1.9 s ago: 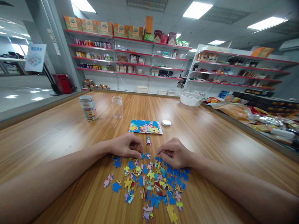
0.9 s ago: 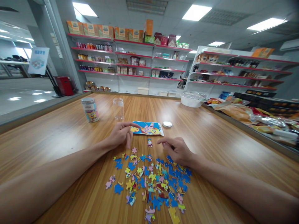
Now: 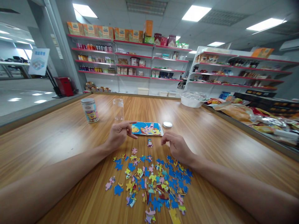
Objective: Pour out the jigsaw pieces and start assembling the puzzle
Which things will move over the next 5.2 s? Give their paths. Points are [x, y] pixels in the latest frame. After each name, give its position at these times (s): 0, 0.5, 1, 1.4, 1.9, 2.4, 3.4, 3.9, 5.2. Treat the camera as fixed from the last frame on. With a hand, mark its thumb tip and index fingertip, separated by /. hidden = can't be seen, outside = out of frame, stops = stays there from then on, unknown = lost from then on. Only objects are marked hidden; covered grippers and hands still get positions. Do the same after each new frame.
pink jigsaw piece: [135, 151] [135, 151] [135, 151] [135, 151] [136, 153] [137, 153] [140, 154] [141, 155] [142, 154]
left hand: [128, 131]/[130, 135] [132, 132]/[127, 142] [134, 141]/[133, 148] [135, 147]/[138, 149] [134, 154]/[137, 155] [137, 157]/[140, 155] [143, 154]/[144, 150] [142, 157]/[141, 152] [142, 157]/[141, 154]
right hand: [171, 142]/[164, 146] [171, 150]/[173, 155] stops

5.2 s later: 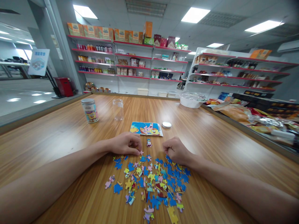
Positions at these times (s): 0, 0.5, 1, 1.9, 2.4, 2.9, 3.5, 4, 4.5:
left hand: [141, 156]/[140, 153] [142, 154]/[143, 150] [142, 154]/[137, 153] [142, 156]/[141, 152] [143, 154]/[150, 148] [143, 150]/[150, 147] [143, 149]/[148, 145] [143, 147]/[148, 145] [139, 145]/[142, 150]
right hand: [169, 151]/[170, 156] [168, 151]/[169, 156] [169, 152]/[170, 157] [163, 146]/[155, 147] [156, 148]/[147, 145] [157, 145]/[150, 147] [165, 137]/[158, 140] [171, 150]/[174, 155] [171, 152]/[174, 154]

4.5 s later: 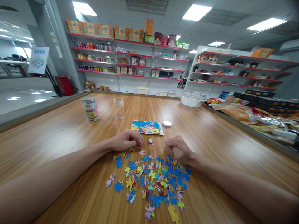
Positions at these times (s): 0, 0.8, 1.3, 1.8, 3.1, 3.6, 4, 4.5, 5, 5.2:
left hand: [140, 144]/[143, 148] [142, 156]/[143, 154] [144, 160]/[142, 155] [146, 164]/[150, 156] [145, 151]/[147, 153] [146, 158]/[147, 157] [148, 167]/[151, 160] [147, 159]/[150, 158] [146, 153]/[146, 154] [145, 152]/[139, 153]
right hand: [172, 151]/[175, 153] [171, 156]/[157, 160] [172, 157]/[158, 162] [170, 157]/[158, 163] [170, 157]/[158, 162] [170, 157]/[158, 162] [170, 158]/[158, 162] [169, 159]/[154, 165] [168, 161]/[152, 166] [170, 155]/[157, 160]

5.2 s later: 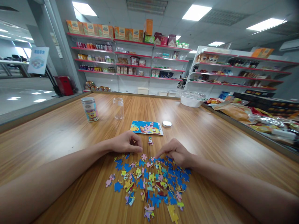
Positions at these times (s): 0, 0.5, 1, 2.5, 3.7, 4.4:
left hand: [144, 152]/[139, 153] [144, 161]/[142, 160] [146, 166]/[145, 164] [145, 165]/[145, 164] [143, 155]/[140, 157] [138, 134]/[135, 138]
right hand: [169, 156]/[156, 160] [171, 150]/[163, 154] [172, 151]/[164, 157] [167, 187]/[145, 198] [167, 183]/[152, 192] [172, 145]/[166, 151]

